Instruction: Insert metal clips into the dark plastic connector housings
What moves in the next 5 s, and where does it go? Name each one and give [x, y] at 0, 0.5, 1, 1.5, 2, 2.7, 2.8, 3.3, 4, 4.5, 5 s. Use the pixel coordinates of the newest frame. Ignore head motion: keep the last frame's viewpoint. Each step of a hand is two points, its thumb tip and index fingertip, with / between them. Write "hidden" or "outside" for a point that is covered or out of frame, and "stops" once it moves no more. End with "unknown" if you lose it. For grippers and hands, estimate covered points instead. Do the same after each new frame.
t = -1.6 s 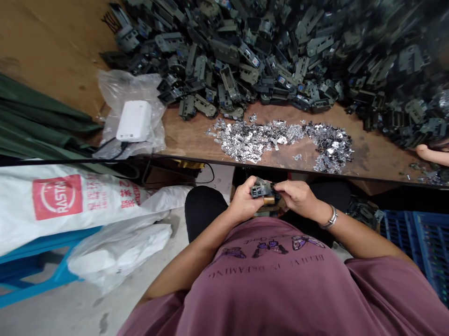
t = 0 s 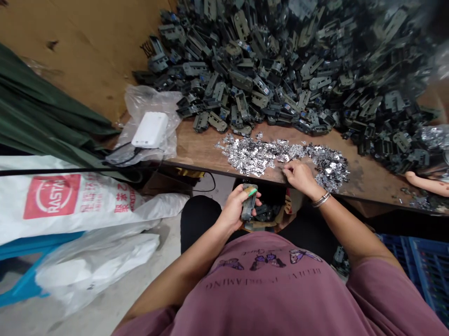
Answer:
dark plastic connector housing: [248, 203] [257, 202] [264, 194] [258, 194] [257, 198] [247, 207] [248, 209] hidden hidden hidden hidden
dark plastic connector housing: hidden hidden hidden hidden hidden hidden hidden [317, 132] [268, 190] [273, 192] [270, 204]
left hand: [256, 190]/[252, 191] [265, 194]/[260, 191] [272, 202]/[269, 191] [266, 204]/[261, 195] [264, 198]/[256, 204] [252, 189]/[254, 198] [263, 199]/[256, 205] [277, 198]/[270, 197] [281, 196]/[275, 194] [284, 201]/[277, 188] [281, 214]/[275, 201]
right hand: [286, 171]/[285, 173] [290, 173]/[289, 173] [271, 192]/[270, 192] [268, 195]/[261, 193] [272, 199]/[267, 190] [277, 200]/[273, 195] [288, 188]/[285, 183] [321, 136]/[318, 133] [298, 174]/[295, 173] [288, 191]/[286, 192] [288, 207]/[281, 208]

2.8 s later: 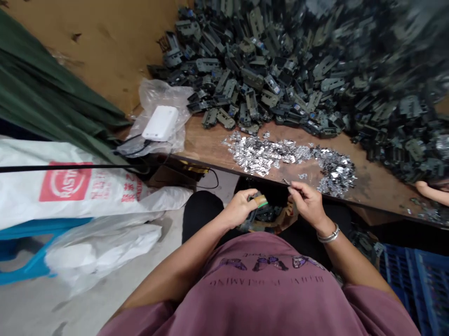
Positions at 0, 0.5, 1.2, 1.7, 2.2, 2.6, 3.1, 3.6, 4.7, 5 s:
dark plastic connector housing: hidden [325, 134] [273, 190] [277, 193] [273, 204] [267, 204] [269, 211] [260, 210] [261, 203] [268, 197]
left hand: [267, 198]/[260, 204] [281, 199]/[273, 197] [285, 197]/[279, 194] [288, 202]/[281, 189] [285, 215]/[279, 201] [278, 215]/[269, 201] [272, 223]/[270, 203] [268, 208]/[271, 201] [268, 197]/[267, 193] [273, 203]/[273, 191]
right hand: [292, 189]/[290, 184] [329, 138]/[326, 135] [303, 176]/[300, 174] [292, 192]/[290, 193] [292, 208]/[284, 209] [290, 203]/[286, 196] [280, 207]/[276, 196] [288, 183]/[285, 181] [288, 176]/[288, 179] [275, 194]/[275, 192]

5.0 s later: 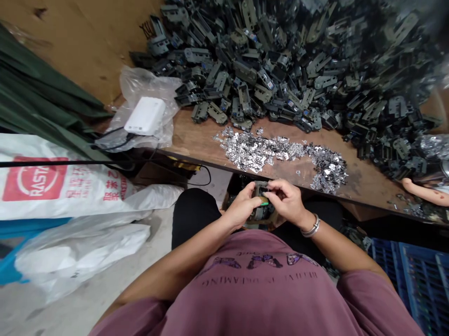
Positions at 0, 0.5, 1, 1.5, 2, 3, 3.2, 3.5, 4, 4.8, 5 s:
dark plastic connector housing: [260, 194] [257, 193] [258, 196] [259, 197] [256, 199] [242, 218] [246, 204] hidden hidden hidden hidden
dark plastic connector housing: hidden hidden hidden hidden hidden hidden hidden [308, 125] [277, 186] [266, 195] [266, 198]
left hand: [265, 200]/[266, 189] [263, 203]/[260, 194] [262, 206]/[256, 200] [263, 208]/[258, 201] [268, 210]/[261, 199] [255, 200]/[252, 211] [252, 189]/[251, 198] [266, 193]/[262, 197] [274, 190]/[273, 186] [276, 205]/[270, 193] [273, 209]/[269, 196]
right hand: [267, 191]/[268, 190] [264, 195]/[260, 195] [265, 196]/[259, 199] [266, 199]/[261, 198] [270, 202]/[266, 193] [310, 157]/[310, 151] [314, 133]/[319, 124] [308, 131]/[312, 127] [284, 194]/[280, 187] [282, 195]/[280, 199] [284, 197]/[278, 200]

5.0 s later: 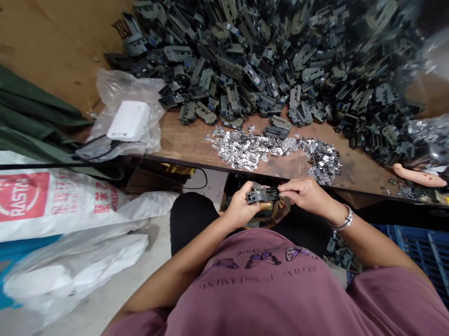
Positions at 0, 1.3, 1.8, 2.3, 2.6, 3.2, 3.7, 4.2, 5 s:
dark plastic connector housing: [262, 194] [254, 195] [246, 197] [254, 199] [254, 197] [256, 188] [255, 191] [256, 193] [247, 188]
left hand: [270, 204]/[265, 192] [259, 196]/[261, 187] [254, 186]/[251, 184] [263, 188]/[259, 188] [262, 188]/[258, 187] [265, 196]/[262, 185] [264, 199]/[259, 191] [263, 203]/[256, 197] [253, 189]/[253, 193]
right hand: [280, 191]/[275, 195] [267, 186]/[262, 180] [283, 164]/[282, 169] [279, 161]/[277, 166] [284, 161]/[282, 164] [264, 188]/[260, 187] [264, 190]/[258, 191] [267, 195]/[259, 196] [271, 203]/[265, 199]

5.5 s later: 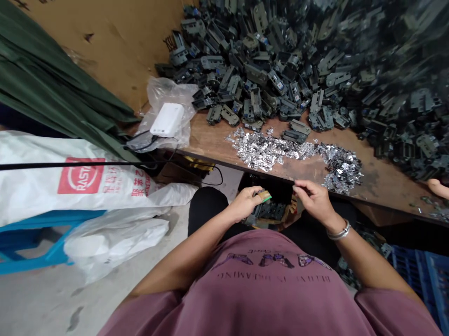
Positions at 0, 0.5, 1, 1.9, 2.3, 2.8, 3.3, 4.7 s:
dark plastic connector housing: [294, 136] [294, 136] [294, 136] [282, 190] [272, 186] [278, 182] [275, 194] [271, 195]
left hand: [270, 194]/[266, 201] [267, 181]/[263, 175] [277, 198]/[277, 193] [288, 190]/[284, 191] [282, 190]/[277, 188] [289, 191]/[278, 183] [282, 204]/[278, 191] [279, 195]/[279, 190]
right hand: [296, 188]/[293, 184] [305, 148]/[305, 138] [297, 138]/[300, 128] [312, 159]/[307, 154] [308, 169]/[304, 168] [298, 179]/[298, 181] [294, 197]/[288, 199] [283, 191]/[280, 182]

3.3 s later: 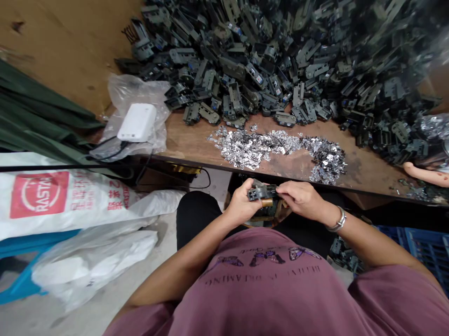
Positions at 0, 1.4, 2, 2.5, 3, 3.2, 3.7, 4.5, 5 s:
dark plastic connector housing: [262, 192] [259, 194] [253, 196] [256, 198] [260, 198] [261, 198] [263, 196] [262, 186] [261, 190]
left hand: [270, 201]/[266, 189] [266, 193]/[266, 188] [262, 186]/[258, 186] [266, 188]/[261, 188] [269, 189]/[263, 189] [269, 190]/[264, 189] [274, 191]/[270, 187] [272, 193]/[267, 185] [270, 194]/[260, 197]
right hand: [281, 194]/[275, 196] [270, 188]/[267, 180] [290, 165]/[289, 166] [279, 162]/[280, 163] [293, 163]/[289, 164] [289, 164]/[288, 164] [286, 161]/[287, 164] [272, 185]/[265, 186] [276, 190]/[270, 183]

